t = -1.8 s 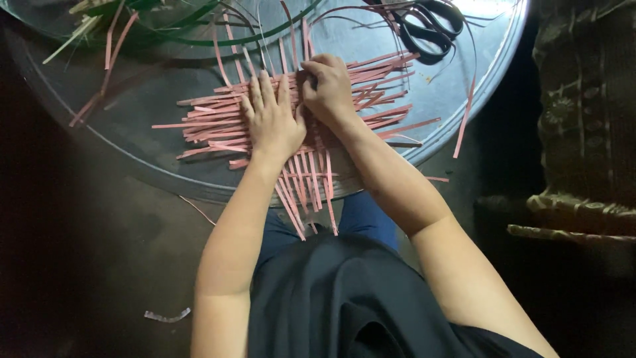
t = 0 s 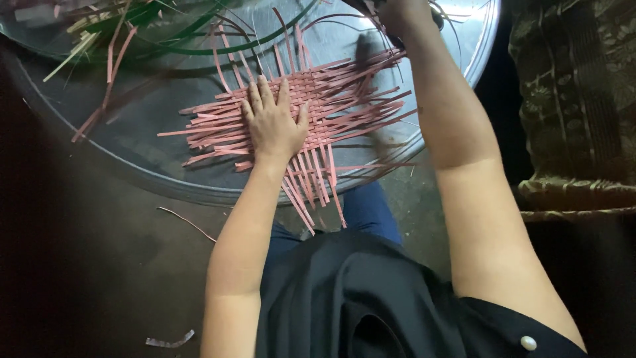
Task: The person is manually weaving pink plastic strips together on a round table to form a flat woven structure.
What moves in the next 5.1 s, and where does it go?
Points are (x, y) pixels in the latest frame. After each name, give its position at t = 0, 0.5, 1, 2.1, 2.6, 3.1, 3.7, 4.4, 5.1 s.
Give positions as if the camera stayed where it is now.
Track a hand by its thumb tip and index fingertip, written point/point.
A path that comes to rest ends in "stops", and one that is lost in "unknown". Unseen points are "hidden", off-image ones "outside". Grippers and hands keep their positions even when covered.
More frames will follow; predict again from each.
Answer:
pink plastic strip: hidden hidden (346, 26) (372, 79) (369, 77) (372, 78) (366, 75) (363, 73) (350, 54)
left hand: (308, 108)/(285, 81) (307, 108)/(284, 81) (306, 105)/(283, 78) (301, 107)/(290, 80) (302, 64)/(309, 73) (300, 63)/(306, 63) (296, 63)/(302, 65) (281, 57)/(281, 64) (265, 60)/(265, 71)

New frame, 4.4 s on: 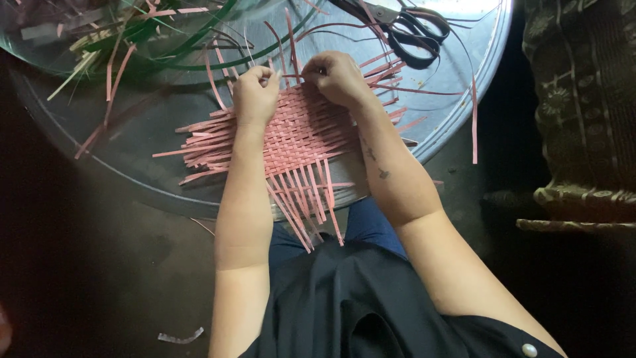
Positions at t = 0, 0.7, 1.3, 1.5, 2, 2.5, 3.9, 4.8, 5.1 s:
pink plastic strip: (364, 86) (350, 66) (351, 65) (351, 66) (350, 68) (350, 69) (326, 82) (309, 79) (312, 76)
left hand: (279, 72)/(279, 78) (263, 75)/(263, 85) (265, 75)/(266, 86) (267, 66)/(268, 86) (256, 55)/(274, 76) (269, 72)/(273, 82) (256, 92)/(259, 98) (245, 72)/(259, 86) (234, 67)/(265, 84)
right hand: (310, 76)/(302, 75) (314, 46)/(315, 40) (288, 75)/(282, 71) (288, 81)/(285, 78) (283, 78)/(287, 80) (285, 74)/(286, 75) (280, 93)/(289, 88) (263, 92)/(267, 86) (267, 90)/(267, 86)

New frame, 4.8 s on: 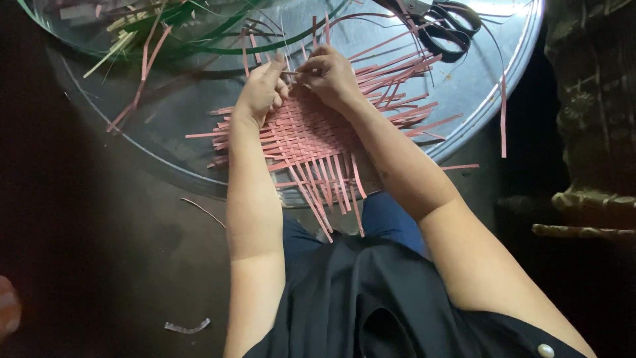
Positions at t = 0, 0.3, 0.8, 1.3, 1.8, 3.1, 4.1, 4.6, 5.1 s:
pink plastic strip: (340, 64) (341, 63) (345, 68) (345, 68) (344, 68) (325, 71) (331, 70) stops
left hand: (281, 52)/(290, 69) (272, 46)/(295, 69) (280, 73)/(286, 74) (274, 73)/(275, 64) (272, 67)/(275, 79) (235, 66)/(243, 62) (246, 74)/(258, 62) (262, 67)/(249, 39) (262, 63)/(256, 74)
right hand: (293, 77)/(297, 71) (297, 75)/(297, 71) (299, 63)/(300, 65) (302, 67)/(303, 69) (297, 74)/(299, 69) (303, 72)/(305, 75) stops

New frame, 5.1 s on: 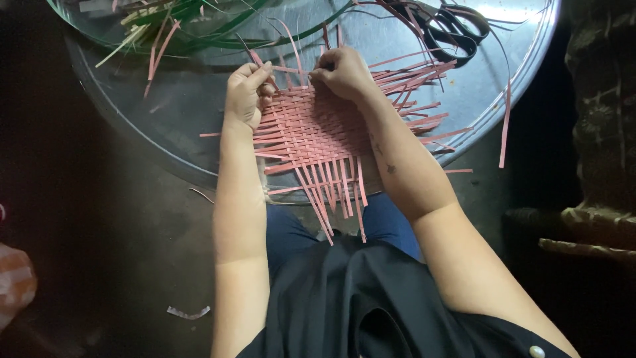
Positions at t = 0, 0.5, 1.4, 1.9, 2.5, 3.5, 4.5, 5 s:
pink plastic strip: (340, 72) (338, 72) (333, 75) (314, 82) (296, 84) (295, 86) stops
left hand: (269, 64)/(263, 74) (262, 70)/(259, 66) (256, 82)/(256, 99) (230, 98)/(229, 113) (210, 98)/(209, 112) (321, 100)/(306, 74) (320, 97)/(310, 82) (311, 99)/(310, 83)
right hand: (311, 73)/(314, 78) (310, 72)/(315, 78) (305, 81)/(312, 72) (305, 81)/(313, 76) (306, 82)/(314, 76) (342, 69)/(343, 62) (328, 85)/(334, 76) (329, 85)/(324, 72)

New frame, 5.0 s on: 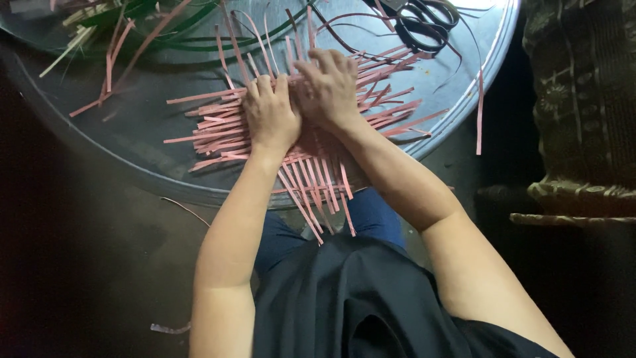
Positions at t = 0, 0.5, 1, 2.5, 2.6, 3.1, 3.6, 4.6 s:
pink woven mat: (301, 118) (280, 121) (283, 120) (292, 118) stops
pink plastic strip: (360, 186) (360, 186) (360, 186) (360, 186) (360, 186) (360, 186) (395, 185) (409, 189)
left hand: (284, 97)/(282, 80) (226, 80)/(229, 69) (259, 107)/(241, 84) (270, 110)/(259, 80) (283, 112)/(274, 79) (296, 111)/(279, 75) (299, 105)/(280, 75) (300, 107)/(281, 77)
right hand: (301, 81)/(296, 67) (292, 88)/(281, 74) (291, 87)/(282, 74) (290, 84)/(286, 73) (293, 83)/(288, 71) (300, 83)/(289, 70) (326, 194)/(324, 191) (403, 196)/(395, 193)

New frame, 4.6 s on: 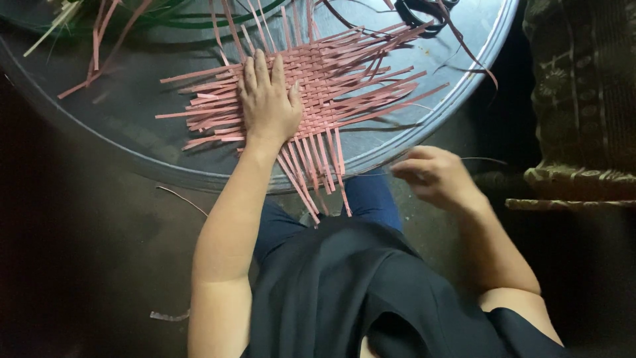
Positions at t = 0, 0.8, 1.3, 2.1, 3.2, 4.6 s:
pink plastic strip: (407, 166) (441, 83) (336, 44) (314, 47) (355, 35) (369, 29)
left hand: (296, 83)/(276, 53) (298, 83)/(277, 52) (300, 83)/(281, 52) (300, 81)/(254, 47) (308, 63)/(307, 46) (322, 10)/(325, 45)
right hand: (401, 174)/(394, 172) (430, 75)/(414, 65) (307, 44)/(303, 46) (302, 53)/(290, 42) (338, 15)/outside (342, 11)/outside

